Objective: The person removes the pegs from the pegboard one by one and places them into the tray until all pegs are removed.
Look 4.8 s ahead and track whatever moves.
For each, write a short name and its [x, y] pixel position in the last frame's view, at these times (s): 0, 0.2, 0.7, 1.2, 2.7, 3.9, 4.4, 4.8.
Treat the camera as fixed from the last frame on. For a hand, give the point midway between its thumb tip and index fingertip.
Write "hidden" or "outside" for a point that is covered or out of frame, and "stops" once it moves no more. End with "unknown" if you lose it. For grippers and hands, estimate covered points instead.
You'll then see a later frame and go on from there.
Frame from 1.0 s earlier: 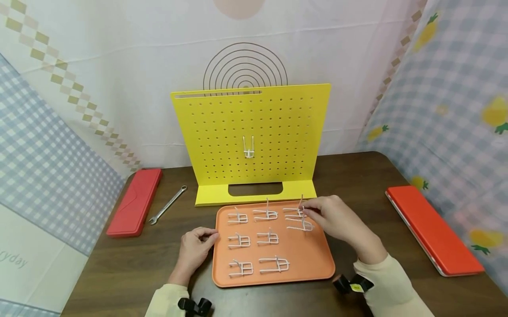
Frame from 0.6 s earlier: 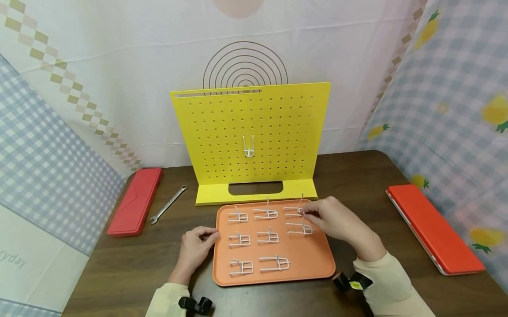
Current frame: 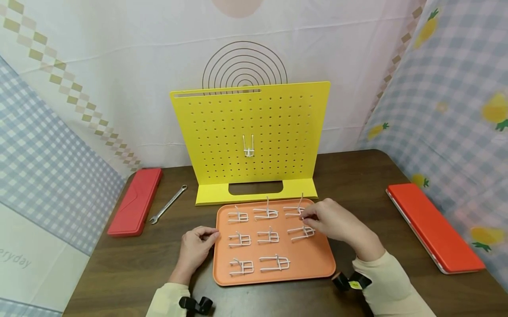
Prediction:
right hand: [303, 222] [301, 223] [300, 222] [299, 221] [301, 218] [250, 160] stops

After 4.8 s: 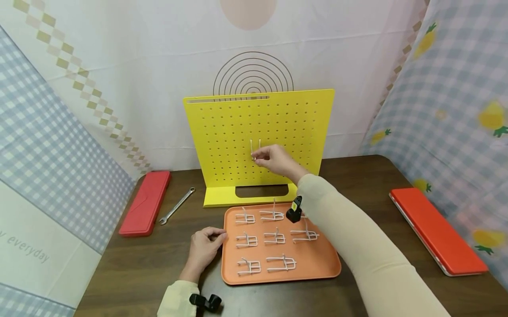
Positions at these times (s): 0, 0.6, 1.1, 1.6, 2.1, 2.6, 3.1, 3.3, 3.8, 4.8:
white wire peg hook: [256, 153] [256, 153] [256, 152] [256, 152] [256, 153] [257, 152] [297, 195] [309, 217] [315, 245] [315, 257]
right hand: [255, 160] [256, 158] [257, 157] [255, 157] [253, 158] [257, 158] [302, 200] [317, 218] [324, 240] [318, 249]

